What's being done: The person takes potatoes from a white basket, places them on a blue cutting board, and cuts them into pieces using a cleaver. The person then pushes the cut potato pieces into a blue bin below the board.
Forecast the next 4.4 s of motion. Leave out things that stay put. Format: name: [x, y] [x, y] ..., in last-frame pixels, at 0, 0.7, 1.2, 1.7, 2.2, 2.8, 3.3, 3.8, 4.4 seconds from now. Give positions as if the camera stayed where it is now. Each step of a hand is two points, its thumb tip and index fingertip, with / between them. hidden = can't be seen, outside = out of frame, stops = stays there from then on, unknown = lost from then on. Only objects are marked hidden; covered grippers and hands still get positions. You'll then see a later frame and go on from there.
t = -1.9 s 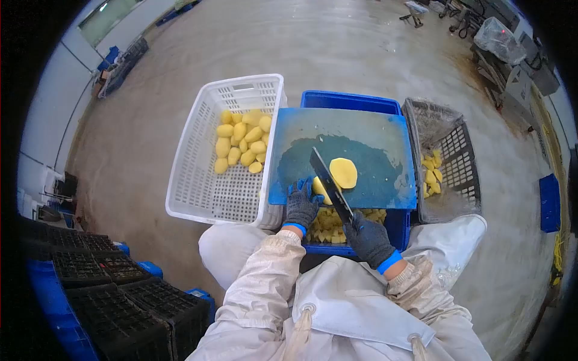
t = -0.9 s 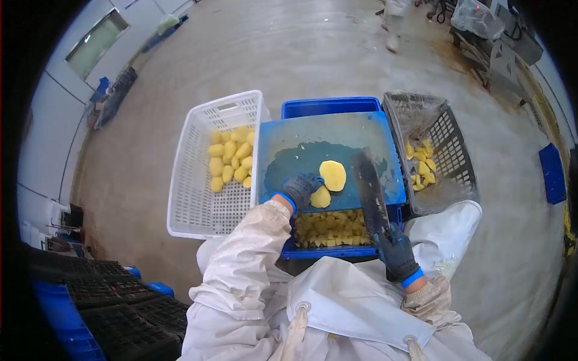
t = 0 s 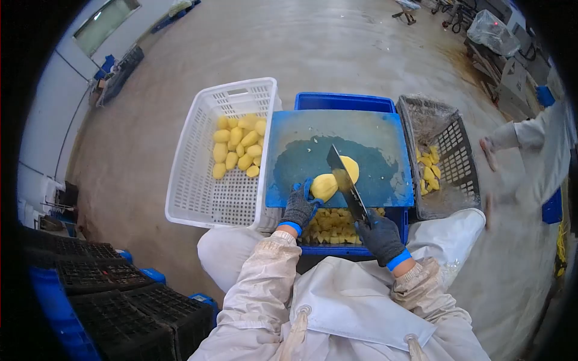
steel cleaver: [348, 187] [337, 187] [326, 188] [392, 186] [404, 182] [376, 184] [345, 178] [338, 177] [353, 174]
peeled potato half: [324, 187] [324, 187] [325, 186] [336, 186] hidden hidden hidden hidden hidden
peeled potato half: [348, 170] [348, 170] [348, 170] [348, 170] [358, 174] [330, 179] stops
left hand: [321, 204]/[311, 181] [321, 202]/[310, 181] [319, 200]/[311, 181] [343, 195]/[333, 175] [350, 179]/[362, 164] [322, 181]/[321, 165] [324, 186]/[313, 173] [321, 188]/[313, 176] [320, 184]/[319, 158]
right hand: [358, 224]/[364, 217] [350, 225]/[358, 221] [340, 226]/[345, 225] [390, 228]/[391, 226] [400, 221]/[400, 217] [387, 223]/[391, 221] [368, 207]/[373, 203] [365, 206]/[370, 205] [375, 211]/[378, 207]

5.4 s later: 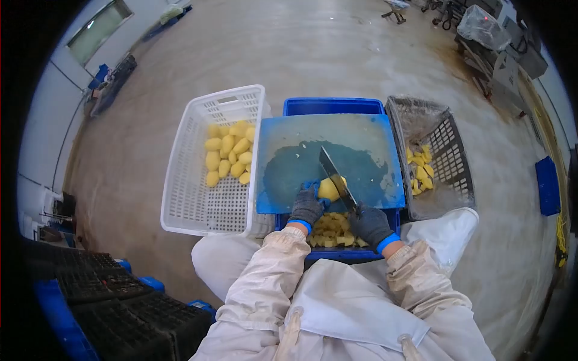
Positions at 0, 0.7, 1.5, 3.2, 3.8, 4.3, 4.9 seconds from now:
steel cleaver: [338, 180] [334, 186] [390, 170] [395, 169] [390, 178] [379, 175] [377, 175]
small peeled potato: [245, 178] [245, 178] [245, 178] [245, 178] [236, 162] [227, 146] [316, 189]
left hand: [325, 200]/[316, 182] [322, 200]/[315, 185] [285, 187]/[288, 183] [310, 217]/[318, 223] [252, 179]/[245, 171] [233, 152]/[227, 144] [320, 188]/[308, 178]
right hand: [351, 218]/[358, 214] [346, 220]/[350, 219] [391, 206]/[391, 202] [395, 208]/[395, 204] [391, 211]/[392, 210] [379, 211]/[384, 208] [378, 216]/[384, 211]

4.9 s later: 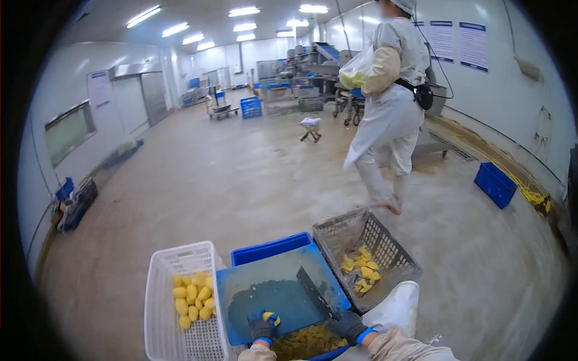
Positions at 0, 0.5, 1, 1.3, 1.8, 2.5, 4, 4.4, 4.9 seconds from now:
steel cleaver: [314, 293] [288, 313] [276, 318] [273, 312] [272, 320] [279, 317] [279, 320] [273, 320] [273, 319]
left hand: [275, 316]/[264, 311] [264, 318]/[259, 312] [265, 319]/[261, 313] [265, 321]/[261, 314] [263, 321]/[259, 318] [263, 321]/[257, 317] [263, 326]/[256, 316] [264, 324]/[256, 316] [261, 323]/[251, 314]
right hand: [326, 322]/[331, 316] [307, 338]/[311, 329] [295, 340]/[298, 333] [293, 334]/[298, 330] [294, 339]/[298, 335] [299, 340]/[303, 335] [298, 344]/[301, 338] [292, 344]/[297, 340] [291, 344]/[296, 340]

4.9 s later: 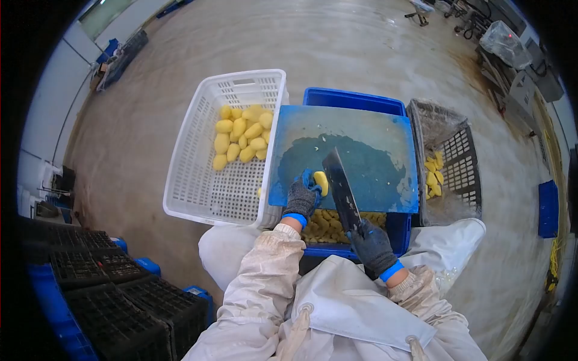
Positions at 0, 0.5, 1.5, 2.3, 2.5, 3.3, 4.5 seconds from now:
steel cleaver: [341, 191] [337, 194] [330, 189] [329, 198] [324, 200] [345, 193] [361, 190]
left hand: [317, 187]/[310, 172] [319, 187]/[314, 173] [304, 192]/[297, 181] [303, 197]/[298, 186] [306, 194]/[302, 185] [309, 192]/[302, 174] [309, 195]/[314, 176]
right hand: [350, 233]/[356, 229] [344, 234]/[351, 230] [340, 234]/[344, 218] [343, 242]/[346, 223] [342, 240]/[344, 224] [352, 235]/[358, 231] [361, 237]/[366, 229]

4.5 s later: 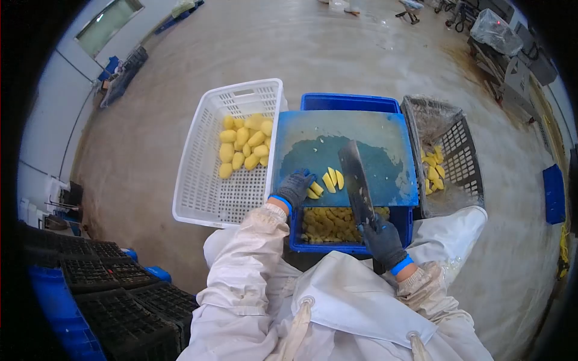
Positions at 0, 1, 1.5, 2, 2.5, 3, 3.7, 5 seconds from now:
steel cleaver: [357, 184] [349, 197] [386, 193] [389, 191] [365, 193] [344, 194] [388, 174] [377, 177]
small peeled potato: [325, 184] [327, 186] [332, 184] [338, 183] [328, 183] [327, 184] [352, 215] hidden
left hand: [310, 194]/[314, 176] [318, 198]/[314, 180] [325, 203]/[326, 181] [331, 183]/[348, 171] [327, 193]/[322, 173] [324, 193]/[320, 178] [340, 210]/[344, 197] [254, 144]/[240, 145]
right hand: [361, 228]/[365, 222] [357, 236]/[359, 229] [384, 234]/[385, 230] [388, 229]/[387, 227] [373, 233]/[377, 226] [359, 232]/[362, 225] [395, 214]/[395, 205] [383, 214]/[391, 212]

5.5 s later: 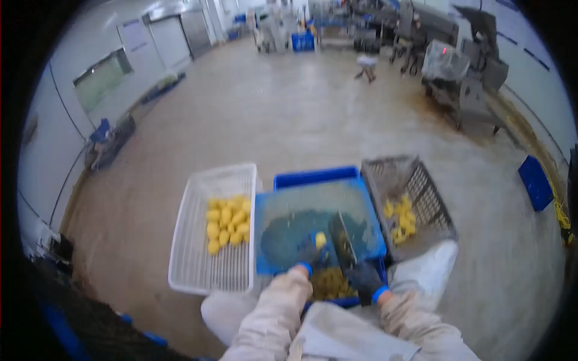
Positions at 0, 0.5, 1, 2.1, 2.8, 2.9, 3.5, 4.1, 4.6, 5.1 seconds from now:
steel cleaver: [342, 241] [321, 251] [325, 256] [312, 250] [316, 222] [316, 236] [301, 251] [320, 245] [304, 245] [297, 247]
large peeled potato: [321, 240] [298, 249] [308, 249] [307, 249] [303, 217] [310, 236] [287, 242] [297, 245] stops
left hand: [329, 246]/[313, 232] [297, 246]/[287, 239] [306, 255]/[302, 243] [300, 242]/[296, 238] [270, 254]/[272, 253] [288, 254]/[285, 247] [294, 250]/[286, 241] [296, 250]/[285, 239] [291, 252]/[284, 245] [290, 252]/[284, 244]
right hand: [350, 272]/[352, 270] [329, 285]/[333, 280] [334, 285]/[340, 283] [329, 279]/[332, 276] [329, 257]/[333, 252] [328, 261]/[333, 260] [314, 277]/[317, 272] [336, 272]/[339, 268] [322, 270]/[328, 267] [317, 273]/[322, 268]

